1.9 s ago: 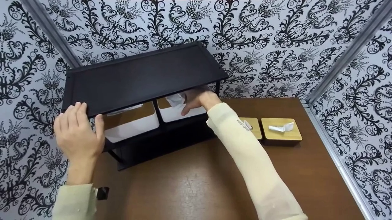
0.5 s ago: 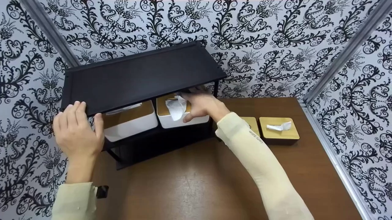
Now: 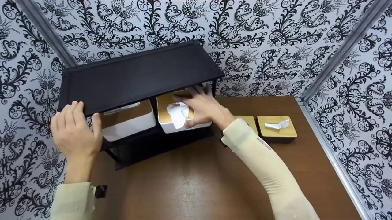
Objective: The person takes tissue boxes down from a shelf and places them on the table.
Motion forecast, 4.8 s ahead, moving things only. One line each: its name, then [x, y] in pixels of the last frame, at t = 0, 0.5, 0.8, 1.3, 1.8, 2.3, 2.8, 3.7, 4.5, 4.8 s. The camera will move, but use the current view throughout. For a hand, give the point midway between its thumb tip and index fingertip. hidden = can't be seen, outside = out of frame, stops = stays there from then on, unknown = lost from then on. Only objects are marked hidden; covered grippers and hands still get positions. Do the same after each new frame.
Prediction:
white tissue box with wooden lid: [184, 111] [191, 114] [200, 120] [212, 130] [225, 140] [234, 150] [241, 153] [245, 154] stops
right hand: [180, 114] [188, 119] [197, 123] [210, 133] [222, 143] [230, 153] [237, 156] [240, 157] [242, 158] [240, 153]

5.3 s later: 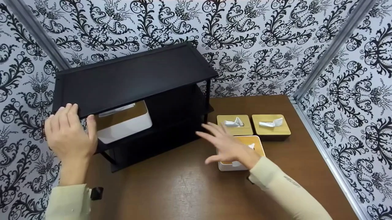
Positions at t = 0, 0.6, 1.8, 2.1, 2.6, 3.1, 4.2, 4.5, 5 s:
white tissue box with wooden lid: [121, 120] [121, 120] [121, 120] [120, 121] [121, 121] [121, 121] [126, 124] [131, 128] [143, 132]
right hand: [202, 148] [167, 145] [131, 121] [128, 117] [121, 118] [121, 120] [126, 125] [131, 128] [145, 133]

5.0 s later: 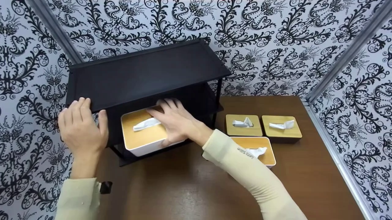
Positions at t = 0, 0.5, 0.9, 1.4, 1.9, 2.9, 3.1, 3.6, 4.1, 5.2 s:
white tissue box with wooden lid: [153, 129] [169, 132] [186, 132] [212, 129] [250, 122] [307, 139] [309, 144] [301, 154] [297, 154] hidden
right hand: [155, 130] [172, 133] [189, 133] [215, 130] [251, 124] [306, 139] [309, 145] [300, 156] [299, 156] unknown

